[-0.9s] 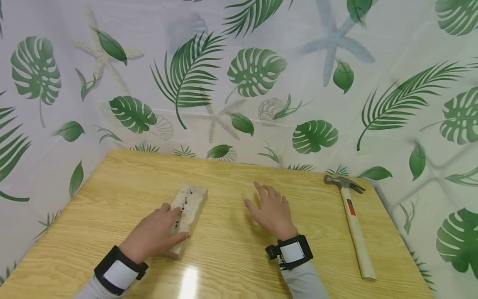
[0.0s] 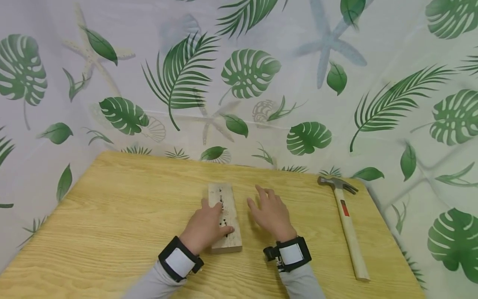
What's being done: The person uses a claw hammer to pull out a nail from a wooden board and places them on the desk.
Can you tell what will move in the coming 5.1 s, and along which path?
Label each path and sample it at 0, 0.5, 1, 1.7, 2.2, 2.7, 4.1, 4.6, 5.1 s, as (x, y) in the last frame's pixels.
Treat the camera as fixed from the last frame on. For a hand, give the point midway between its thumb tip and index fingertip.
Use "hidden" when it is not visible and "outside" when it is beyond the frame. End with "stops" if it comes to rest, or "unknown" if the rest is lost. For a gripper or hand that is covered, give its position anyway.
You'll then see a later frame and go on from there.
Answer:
wooden board: (226, 217) (235, 213) (238, 212) (241, 214) (223, 205) stops
claw hammer with wooden handle: (348, 221) (348, 221) (348, 221) (348, 221) (348, 220) hidden (292, 199) (255, 212) (252, 221)
small dark nail: (222, 205) hidden hidden (231, 205) stops
left hand: (236, 213) (245, 208) (246, 209) (232, 195) (230, 194) (228, 195) (256, 196) (267, 210) (256, 216)

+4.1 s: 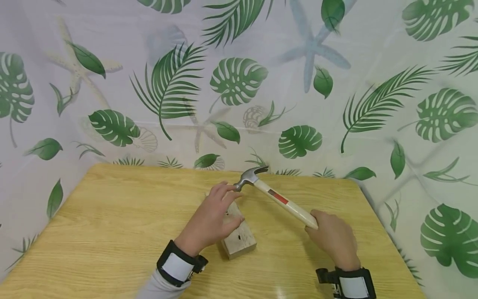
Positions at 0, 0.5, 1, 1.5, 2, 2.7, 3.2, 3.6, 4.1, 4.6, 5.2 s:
wooden board: (238, 236) (238, 236) (238, 236) (238, 236) (238, 236) (238, 236) (238, 236) (238, 236) (213, 215) (217, 219) (218, 219)
claw hammer with wooden handle: (286, 203) (249, 219) (247, 228) (239, 203) (246, 206) (258, 205) (256, 205) (249, 192) (228, 173) (223, 169) (225, 166)
left hand: (250, 202) (262, 215) (251, 222) (247, 208) (261, 211) (268, 213) (224, 203) (225, 211) (224, 209) stops
right hand: (310, 220) (282, 229) (274, 230) (303, 185) (254, 180) (262, 179) (258, 175) (250, 162) (223, 146) (217, 141) (222, 141)

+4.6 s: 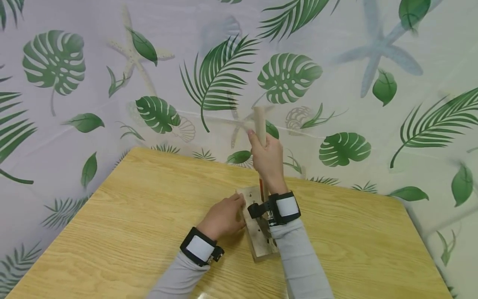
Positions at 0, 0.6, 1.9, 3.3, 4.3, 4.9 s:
claw hammer with wooden handle: (263, 170) (266, 168) (301, 198) (317, 209) (312, 209) (303, 204)
small dark nail: hidden hidden (264, 206) (252, 194) (178, 198) (177, 200)
left hand: (252, 207) (251, 207) (252, 209) (259, 191) (189, 197) (208, 185)
right hand: (257, 140) (263, 141) (311, 170) (327, 180) (320, 180) (309, 175)

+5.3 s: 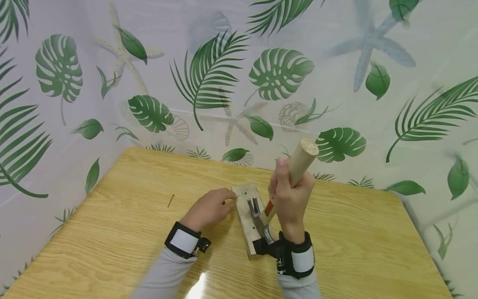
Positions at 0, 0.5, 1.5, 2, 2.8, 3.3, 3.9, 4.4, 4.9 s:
claw hammer with wooden handle: (279, 195) (269, 177) (253, 159) (256, 159) (274, 182) (289, 188) (304, 200) (303, 200) (298, 201)
small dark nail: (251, 200) (251, 200) (251, 200) (251, 200) (251, 200) (257, 193) (260, 194) (258, 198) (250, 192)
left hand: (242, 197) (244, 200) (242, 203) (242, 201) (243, 202) (243, 202) (245, 199) (261, 198) (255, 188)
right hand: (281, 166) (266, 148) (248, 130) (252, 129) (279, 155) (301, 164) (321, 176) (322, 177) (312, 173)

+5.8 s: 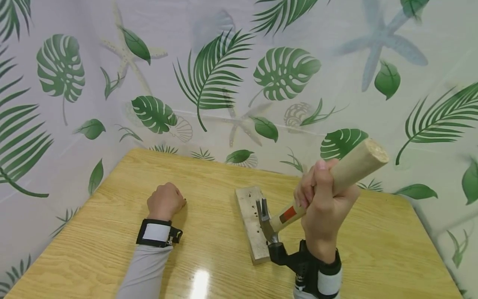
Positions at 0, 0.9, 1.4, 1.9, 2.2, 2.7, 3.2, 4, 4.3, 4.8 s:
claw hammer with wooden handle: (305, 203) (300, 201) (293, 195) (269, 176) (265, 162) (255, 157) (254, 155) (283, 180) (289, 195) (315, 210)
small dark nail: (249, 194) (249, 194) (249, 194) hidden hidden hidden hidden (253, 186) (256, 187) (271, 207)
left hand: (192, 198) (239, 190) (251, 204) (249, 203) (249, 203) (249, 204) (249, 204) (249, 204) (250, 204) (257, 203)
right hand: (317, 170) (312, 169) (301, 168) (267, 147) (260, 134) (249, 128) (249, 122) (292, 156) (303, 173) (328, 180)

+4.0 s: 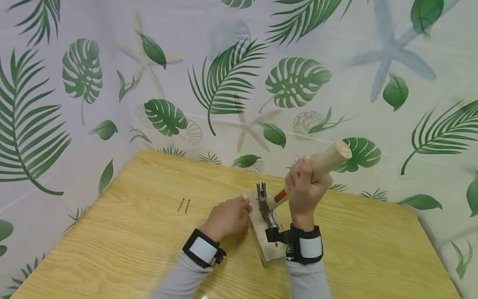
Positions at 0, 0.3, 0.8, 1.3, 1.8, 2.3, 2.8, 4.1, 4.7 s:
claw hammer with wooden handle: (293, 186) (299, 201) (327, 216) (341, 224) (337, 224) (330, 222) (327, 219) (357, 243) (353, 239)
small dark nail: (261, 191) (265, 191) (280, 212) (284, 217) (273, 218) (262, 203) (195, 199) hidden hidden
left hand: (255, 208) (256, 209) (264, 207) (282, 217) (280, 217) (268, 201) (206, 198) (215, 195) (222, 197)
right hand: (302, 163) (314, 180) (339, 188) (357, 196) (350, 192) (342, 190) (338, 188) (350, 199) (346, 194)

